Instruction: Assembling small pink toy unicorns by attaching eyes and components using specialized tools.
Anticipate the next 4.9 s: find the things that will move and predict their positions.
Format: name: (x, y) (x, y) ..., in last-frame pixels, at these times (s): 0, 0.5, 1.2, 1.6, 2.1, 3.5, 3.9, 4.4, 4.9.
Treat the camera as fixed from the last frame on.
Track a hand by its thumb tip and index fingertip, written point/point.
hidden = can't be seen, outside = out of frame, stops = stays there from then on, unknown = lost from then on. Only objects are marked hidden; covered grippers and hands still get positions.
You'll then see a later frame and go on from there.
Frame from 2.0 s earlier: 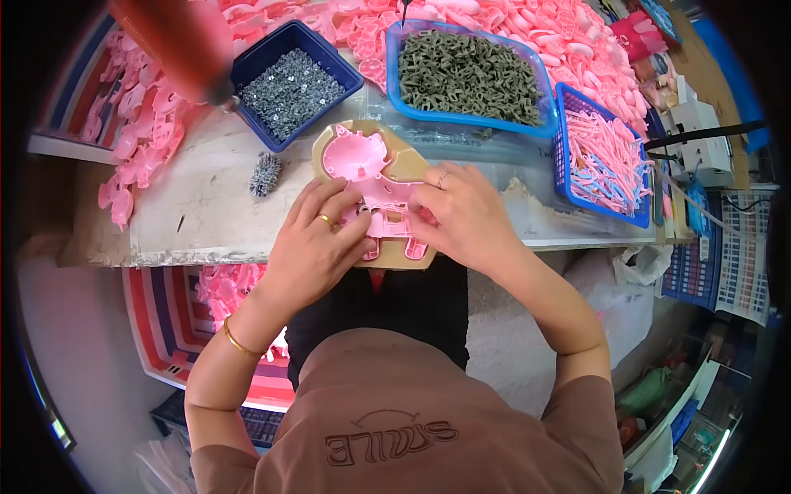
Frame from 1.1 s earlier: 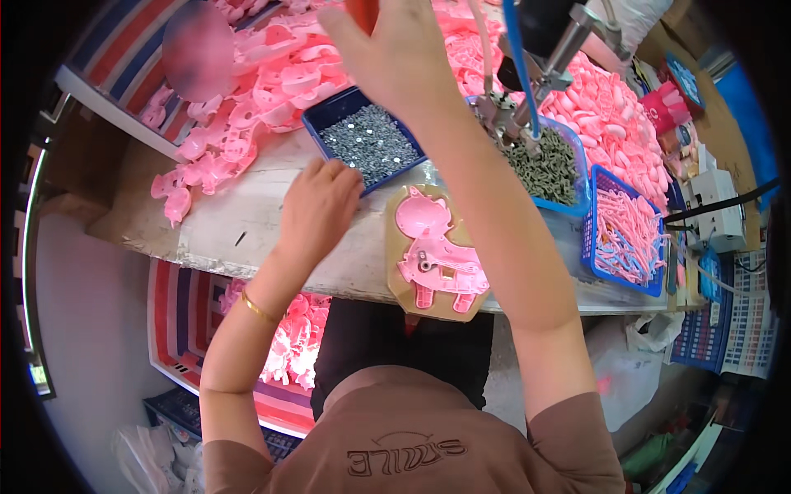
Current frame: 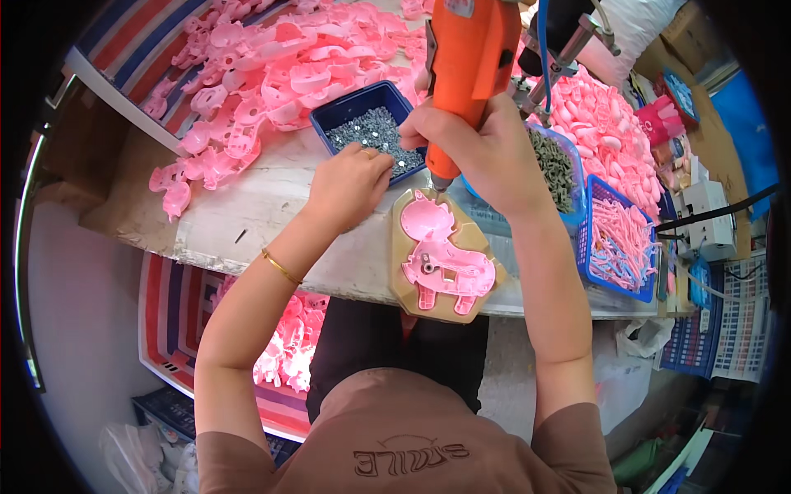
orange electric screwdriver: (467, 68) (504, 99) (503, 124) (500, 136) (537, 156) (551, 196) (545, 190) (366, 82) (366, 82)
black air-fed screwdriver with blue hose: (559, 43) (559, 43) (559, 43) (559, 43) (559, 43) (559, 43) (559, 43) (559, 43) (544, 162)
left hand: (388, 175)/(385, 173) (430, 228)/(429, 216) (437, 246)/(434, 237) (434, 262)/(438, 250) (438, 272)/(447, 251) (445, 296)/(458, 273) (443, 295)/(459, 271) (437, 306)/(448, 276) (445, 302)/(449, 270)
right hand: (414, 118)/(412, 103) (440, 129)/(430, 106) (442, 160)/(438, 131) (449, 184)/(435, 150) (466, 204)/(451, 167) (490, 226)/(496, 188) (488, 224)/(494, 187) (645, 64)/(640, 24) (615, 74)/outside

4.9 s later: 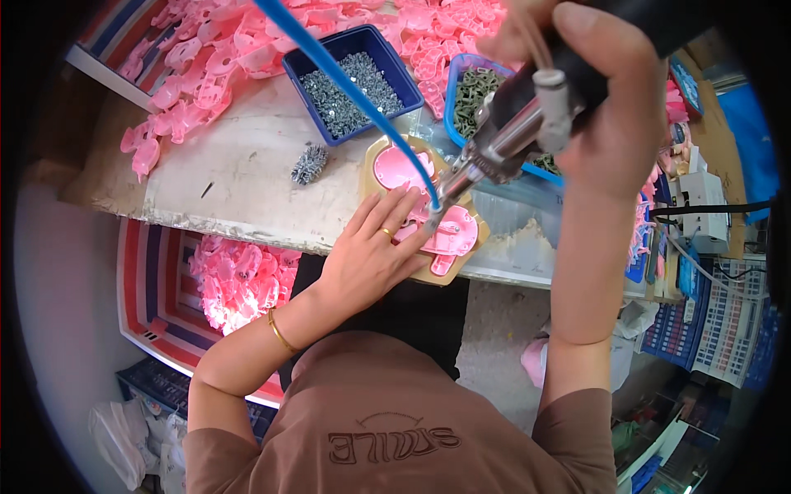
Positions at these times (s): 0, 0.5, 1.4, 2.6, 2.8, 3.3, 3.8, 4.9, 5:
pink unicorn body shell: (420, 204) (420, 204) (420, 204) (420, 204) (420, 204) (456, 202) (486, 232) (476, 284) (476, 273)
black air-fed screwdriver with blue hose: (544, 105) (517, 146) (556, 131) (605, 108) (582, 81) outside stops
left hand: (422, 262)/(428, 226) (425, 262)/(429, 224) (407, 218)/(403, 214) (317, 165)/(308, 163) (345, 190)/(337, 175) (417, 231)/(420, 221) (453, 259)/(461, 244) (447, 326)/(462, 289) (450, 320)/(462, 279)

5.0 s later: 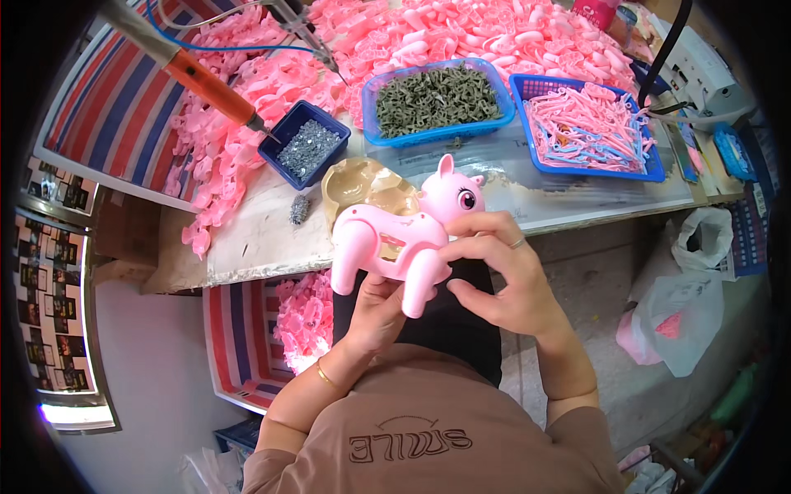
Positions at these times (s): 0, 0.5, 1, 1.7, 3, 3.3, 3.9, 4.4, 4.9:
pink unicorn body shell: (405, 232) (391, 200) (258, 357) hidden hidden hidden hidden hidden hidden
pink unicorn leg piece: hidden hidden hidden (576, 62) (366, 220) (382, 224) (399, 241) stops
pink unicorn leg piece: hidden hidden hidden hidden (454, 27) (413, 184) (377, 233) (360, 239) (360, 239)
left hand: (416, 286)/(419, 247) (364, 245)/(370, 226) (239, 363)/(240, 354) (321, 262)/(331, 247) (377, 265)/(381, 245) (388, 270)/(397, 246) (399, 294)/(400, 275) (266, 225)/(258, 213) (227, 182)/(221, 184)
right hand: (455, 283)/(447, 261) (470, 228)/(472, 207) (510, 129)/(510, 121) (572, 73)/(574, 53) (463, 15)/(465, 23) (413, 183)/(413, 158) (364, 230)/(385, 212) (381, 217)/(386, 210) (366, 236)/(371, 229)

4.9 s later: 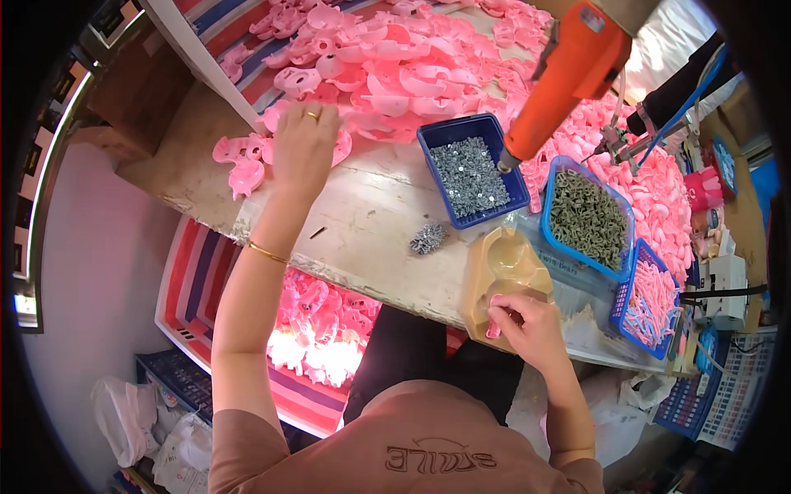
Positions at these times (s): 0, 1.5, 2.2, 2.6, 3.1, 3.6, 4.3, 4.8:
pink unicorn body shell: (324, 138) (516, 291) stops
small olive-green plastic connector: hidden hidden hidden (579, 224) (561, 308) (548, 309) (533, 307) (535, 313)
thin pink linkage rod: hidden hidden hidden hidden hidden (642, 272) (552, 309) (543, 311)
left hand: (334, 125)/(325, 121) (501, 333)/(522, 283) (501, 329)/(520, 287) (502, 330)/(519, 288) (535, 308)/(549, 292) (523, 308)/(529, 297) (516, 290)/(515, 291) (516, 298)/(513, 297)
right hand: (490, 312)/(495, 305) (532, 335)/(548, 298) (537, 324)/(545, 296) (569, 221)/(571, 214) (544, 308)/(535, 300) (635, 278)/(639, 269) (545, 312)/(560, 306) (533, 313)/(547, 315)

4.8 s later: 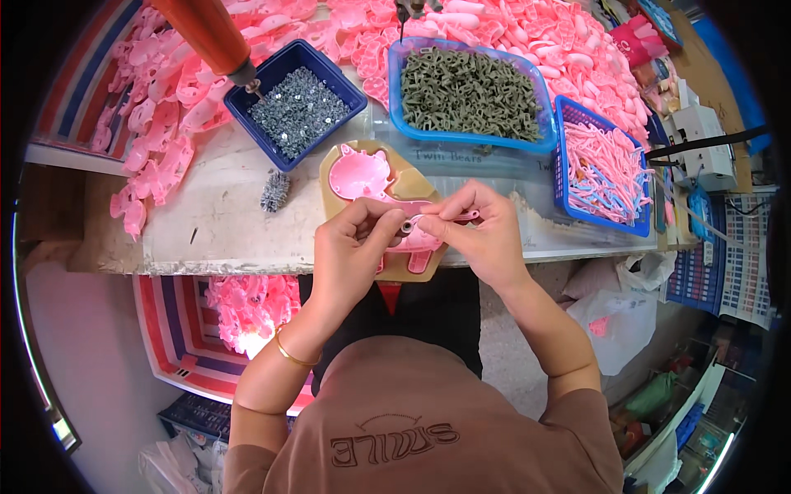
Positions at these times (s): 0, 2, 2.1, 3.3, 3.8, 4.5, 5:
orange electric screwdriver: (208, 33) (208, 33) (208, 33) (355, 15) (392, 48) (428, 66) (485, 105)
small olive-green plastic connector: (405, 227) hidden hidden (371, 223) stops
thin pink linkage rod: (442, 219) (395, 223) (395, 223) (410, 222) stops
left hand: (395, 215)/(397, 215) (370, 256)/(374, 230) (369, 256)/(374, 230) (300, 130)/(298, 129) (375, 207)/(372, 195) (395, 232)/(396, 221) (404, 251)/(411, 224)
right hand: (421, 226)/(442, 222) (418, 227)/(428, 222) (419, 227)/(429, 222) (295, 39)/(305, 14) (318, 108)/(310, 82) (341, 132)/(326, 108) (408, 159)/(409, 127)

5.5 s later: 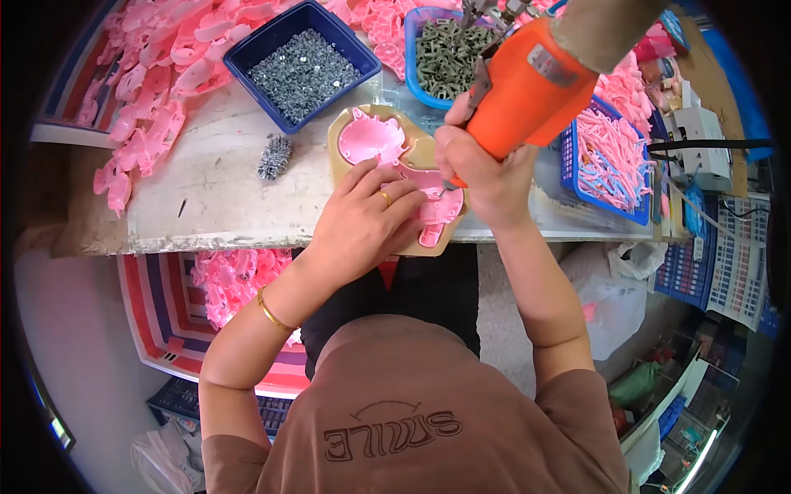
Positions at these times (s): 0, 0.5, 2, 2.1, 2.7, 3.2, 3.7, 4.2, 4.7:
pink unicorn body shell: (398, 170) (398, 170) (398, 170) (398, 170) (398, 170) (243, 306) hidden hidden hidden
orange electric screwdriver: (525, 96) (430, 8) outside stops
black air-fed screwdriver with blue hose: hidden hidden (488, 79) (488, 83) (514, 1) hidden hidden hidden hidden
pink unicorn leg piece: hidden hidden hidden hidden hidden hidden (556, 15) (462, 187) (414, 215)
left hand: (415, 223)/(422, 196) (401, 231)/(410, 197) (398, 227)/(407, 193) (400, 226)/(411, 192) (393, 225)/(398, 203) (223, 348)/(218, 322) (313, 279)/(320, 233) (445, 206)/(472, 167) (403, 224)/(421, 202)
right hand: (441, 133)/(455, 117) (395, 54)/outside outside outside outside (529, 6)/outside (545, 18)/(543, 12) (487, 106)/(478, 117) (495, 15)/(495, 5)

